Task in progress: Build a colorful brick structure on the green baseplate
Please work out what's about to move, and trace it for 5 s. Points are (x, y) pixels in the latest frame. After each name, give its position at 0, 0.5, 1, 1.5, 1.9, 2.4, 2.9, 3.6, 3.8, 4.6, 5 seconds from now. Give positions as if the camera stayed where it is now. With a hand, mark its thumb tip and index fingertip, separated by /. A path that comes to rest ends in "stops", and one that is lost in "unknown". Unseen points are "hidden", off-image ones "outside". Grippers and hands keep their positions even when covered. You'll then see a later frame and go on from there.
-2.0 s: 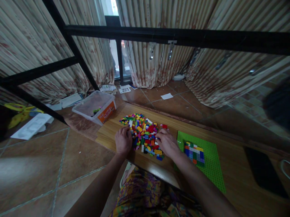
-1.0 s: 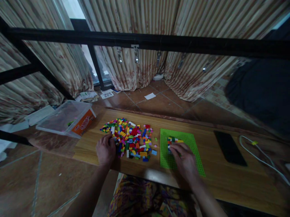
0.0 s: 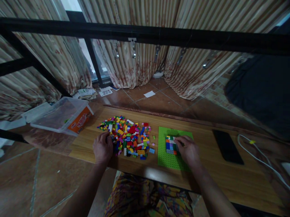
right hand: (175, 140)/(174, 142) (175, 141)/(173, 142) (175, 140)/(172, 142) (180, 137)/(178, 137) (157, 132)/(154, 132) (137, 133)/(135, 135) (140, 134)/(138, 135) (145, 135)/(142, 135) stops

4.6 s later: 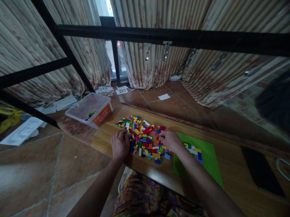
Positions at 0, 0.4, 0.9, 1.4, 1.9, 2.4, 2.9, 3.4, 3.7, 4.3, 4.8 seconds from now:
white brick: (161, 137) (163, 138) (176, 143) (193, 151) (193, 147) stops
right hand: (161, 137)/(159, 138) (162, 138)/(159, 137) (162, 136)/(160, 136) (197, 152)/(192, 150) (195, 147)/(193, 148) (195, 148)/(193, 149) (201, 150)/(199, 150) (198, 147)/(196, 148) (196, 147)/(195, 148) (199, 146)/(196, 147) (191, 147)/(190, 145)

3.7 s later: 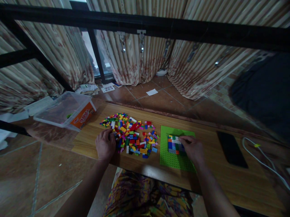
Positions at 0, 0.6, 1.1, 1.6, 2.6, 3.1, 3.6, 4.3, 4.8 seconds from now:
green square brick: hidden hidden hidden hidden (133, 133) (139, 132) (148, 137) hidden hidden
right hand: (180, 138)/(179, 139) (182, 137)/(180, 138) (175, 138)/(174, 136) (171, 137)/(169, 137) (133, 134)/(132, 133) (141, 131)/(138, 130) (148, 137)/(147, 135) (134, 141)/(130, 139) (133, 139)/(130, 136)

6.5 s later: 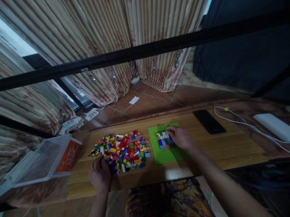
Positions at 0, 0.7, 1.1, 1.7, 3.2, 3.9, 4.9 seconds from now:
yellow rectangular brick: (138, 162) (138, 162) (138, 162) (138, 162) (138, 162) (140, 155) (146, 158)
right hand: (169, 131)/(166, 130) (167, 131)/(165, 132) (166, 131)/(165, 133) (173, 135)/(170, 135) (146, 165)/(143, 162) (141, 155)/(140, 155) (146, 160)/(144, 153)

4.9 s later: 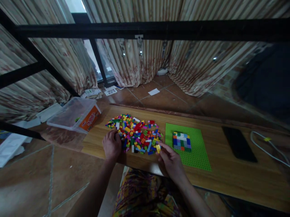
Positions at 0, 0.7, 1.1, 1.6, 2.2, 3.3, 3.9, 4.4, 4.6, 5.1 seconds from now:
yellow rectangular brick: (159, 148) (158, 154) (158, 154) hidden hidden (158, 153) stops
red square brick: hidden hidden hidden hidden (146, 143) (199, 139) (190, 134) (189, 135) stops
right hand: (160, 150)/(158, 143) (160, 157)/(157, 150) (160, 157)/(158, 151) (153, 152)/(150, 148) (148, 144)/(146, 145) (198, 140)/(197, 138) (189, 136)/(188, 134) (190, 137)/(187, 135) stops

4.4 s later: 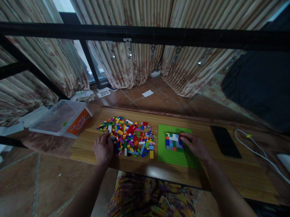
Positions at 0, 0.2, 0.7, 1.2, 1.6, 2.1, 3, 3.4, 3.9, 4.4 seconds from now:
right hand: (181, 138)/(179, 136) (181, 138)/(178, 136) (180, 138)/(178, 138) (192, 137)/(188, 136) (163, 162)/(159, 159) (155, 163)/(153, 158) (154, 164)/(152, 163) stops

